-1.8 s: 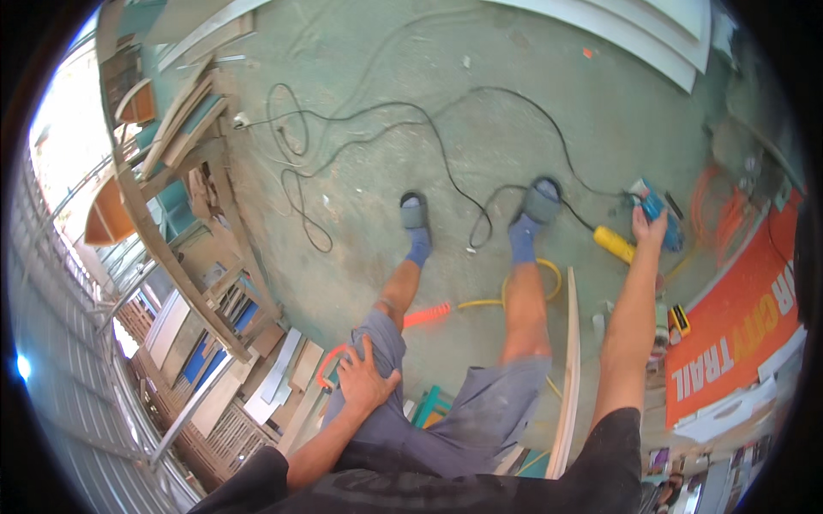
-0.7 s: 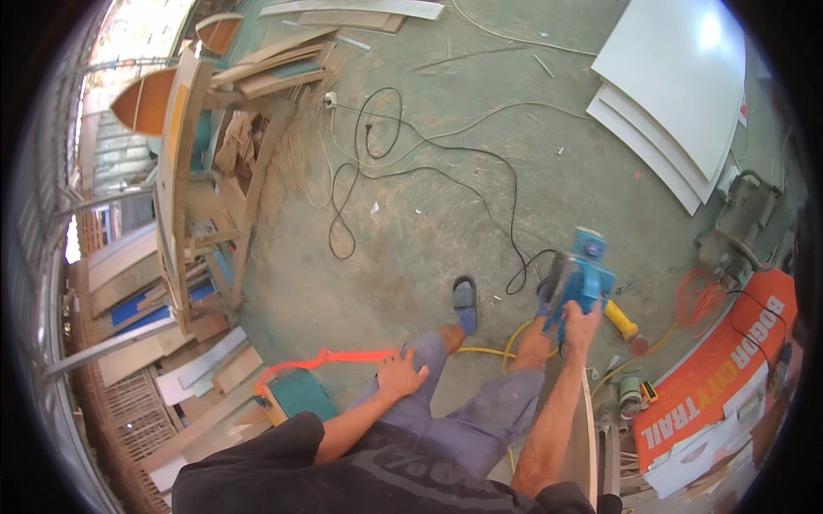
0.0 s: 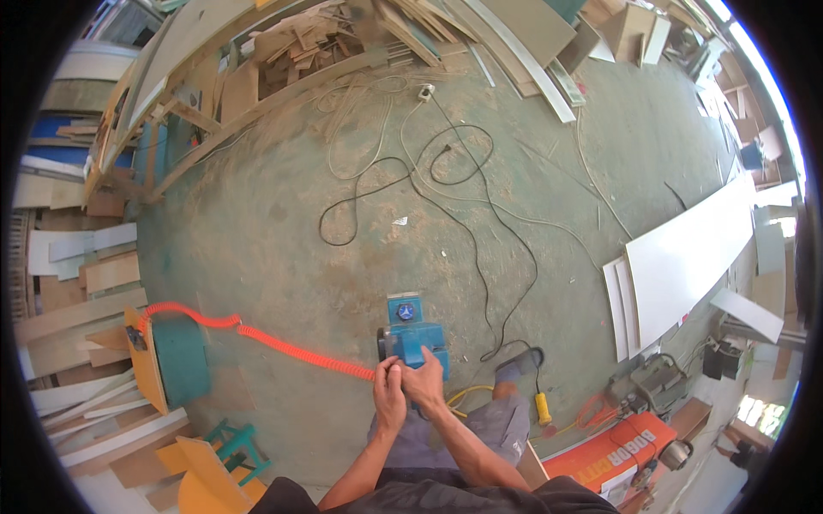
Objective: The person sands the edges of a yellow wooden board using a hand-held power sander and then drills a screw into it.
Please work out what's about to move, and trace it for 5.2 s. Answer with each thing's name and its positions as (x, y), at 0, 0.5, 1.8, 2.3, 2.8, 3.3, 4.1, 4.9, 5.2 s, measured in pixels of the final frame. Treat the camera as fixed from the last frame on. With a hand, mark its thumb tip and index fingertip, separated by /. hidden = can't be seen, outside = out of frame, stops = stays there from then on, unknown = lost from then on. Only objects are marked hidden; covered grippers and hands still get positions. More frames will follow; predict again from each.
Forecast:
blue hand-held power planer/sander: (411, 337) (303, 277) (312, 155) (332, 172) (345, 158) (351, 145) (347, 145) (350, 142) (352, 139)
white plug with white cord: (427, 90) (427, 90) (427, 90) (427, 90) (427, 90) (427, 90) (427, 90) (443, 97) (436, 110)
left hand: (392, 366)/(398, 360) (260, 300)/(286, 291) (316, 162)/(307, 165) (336, 174)/(322, 183) (351, 162)/(340, 166) (355, 148)/(346, 152) (351, 146)/(342, 153) (348, 148)/(338, 156) (355, 141)/(346, 148)
right hand: (400, 356)/(410, 354) (269, 308)/(286, 293) (435, 82)/(439, 89) (441, 95)/(445, 100) (450, 127)/(451, 129) (456, 127)/(457, 118) (414, 111)/(419, 118) (436, 108)/(448, 108) (432, 114)/(443, 113)

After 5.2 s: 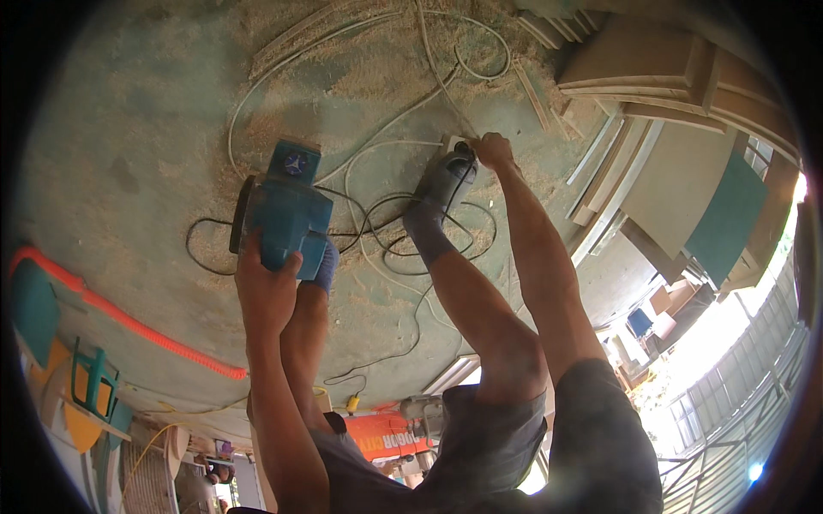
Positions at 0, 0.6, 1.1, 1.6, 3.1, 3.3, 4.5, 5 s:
blue hand-held power planer/sander: (284, 212) (281, 212) (305, 199) (302, 205) (301, 201) (304, 209) (355, 191) (356, 182)
white plug with white cord: (475, 144) (454, 150) (460, 136) (471, 157) (464, 164) (517, 99) hidden hidden
black plug with black cord: hidden hidden hidden hidden hidden hidden (410, 222) (444, 220)
left hand: (289, 256)/(260, 232) (309, 241)/(280, 214) (317, 241)/(285, 215) (314, 243)/(284, 216) (321, 244)/(295, 215) (324, 246)/(298, 217) (350, 230)/(336, 197) (350, 222)/(339, 189)
right hand: (463, 138)/(477, 146) (478, 131)/(486, 136) (446, 129)/(458, 140) (461, 153)/(458, 153) (467, 139)/(461, 157) (520, 102)/(512, 99) (400, 230)/(400, 231) (441, 221)/(435, 220)

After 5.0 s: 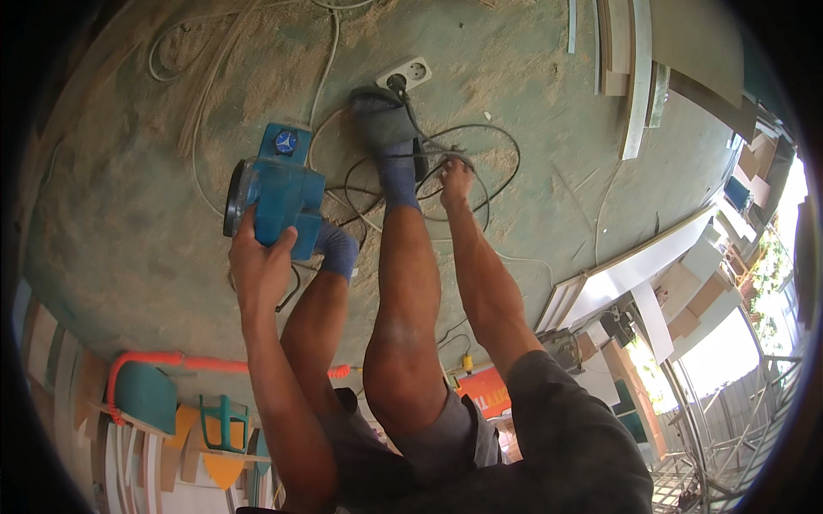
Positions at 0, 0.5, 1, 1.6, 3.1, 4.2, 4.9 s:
blue hand-held power planer/sander: (278, 190) (270, 203) (267, 215) (247, 208) (253, 207) (227, 404) (176, 365)
black plug with black cord: (453, 154) (450, 179) (398, 75) (399, 73) (410, 71) (422, 84) (422, 84)
left hand: (287, 230)/(270, 205) (284, 239)/(264, 218) (288, 244)/(262, 223) (268, 245)/(247, 222) (272, 242)/(250, 220) (248, 424)/(218, 396) (224, 403)/(193, 355)
right hand: (450, 157)/(444, 158) (462, 183)/(454, 199) (413, 73)/(425, 87) (417, 68)/(420, 87) (422, 66)/(425, 82) (459, 387)/(459, 352) (541, 384)/(531, 375)

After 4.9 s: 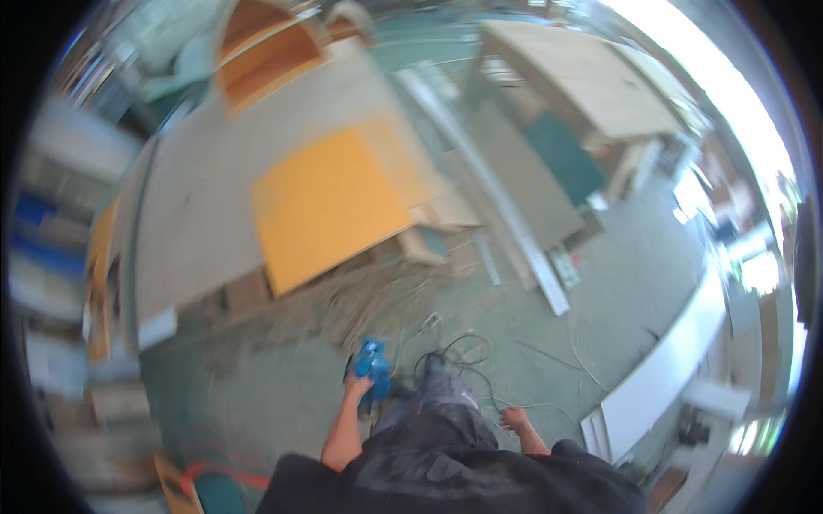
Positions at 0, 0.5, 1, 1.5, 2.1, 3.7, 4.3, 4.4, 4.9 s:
blue hand-held power planer/sander: (370, 370) (364, 369) (377, 343) (412, 360) (400, 397) (341, 395) (289, 329) (286, 328) (277, 323)
left hand: (379, 383)/(373, 375) (369, 362)/(363, 355) (397, 350)/(395, 339) (406, 366)/(406, 353) (405, 404)/(403, 399) (336, 299)/(334, 302) (340, 207)/(336, 184) stops
right hand: (505, 416)/(503, 418) (520, 410)/(517, 412) (518, 411)/(514, 413) (501, 442)/(497, 442) (403, 486)/(399, 485) (339, 392)/(347, 399) (287, 347)/(286, 349) (286, 348)/(284, 349) (269, 341)/(266, 341)

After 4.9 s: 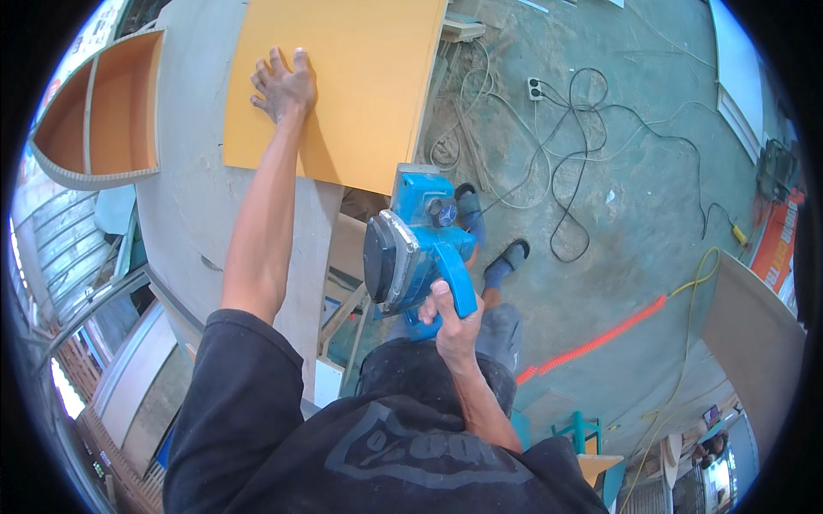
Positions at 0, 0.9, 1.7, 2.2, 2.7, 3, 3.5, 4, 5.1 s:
blue hand-held power planer/sander: (418, 249) (444, 114) (427, 185) (473, 252) (497, 247) (420, 271) (417, 244) (432, 187) (471, 16)
right hand: (439, 283)/(432, 288) (488, 107)/(483, 130) (454, 210)/(451, 218) (498, 271)/(492, 278) (503, 256)/(510, 270) (462, 289)/(445, 299) (461, 266)/(446, 282) (480, 201)/(465, 223) (523, 11)/(516, 36)

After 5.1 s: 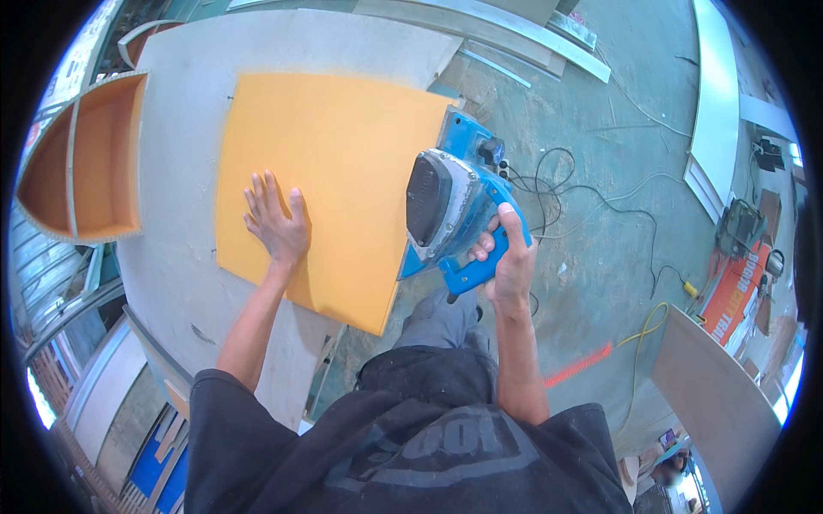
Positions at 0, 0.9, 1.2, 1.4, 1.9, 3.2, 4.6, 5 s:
blue hand-held power planer/sander: (460, 202) (517, 254) (477, 327) (433, 358) (401, 359) (485, 115) (421, 296) (451, 206)
left hand: (297, 193)/(267, 173) (298, 183)/(265, 166) (303, 172)/(264, 154) (298, 171)/(261, 157) (298, 174)/(260, 153) (296, 189)/(261, 168) (284, 201)/(250, 182) (291, 198)/(260, 176)
right hand: (507, 206)/(495, 228) (539, 248)/(531, 263) (489, 333)/(486, 344) (471, 370)/(458, 375) (430, 378)/(421, 383) (552, 94)/(538, 116) (456, 313)/(447, 323) (499, 207)/(489, 225)

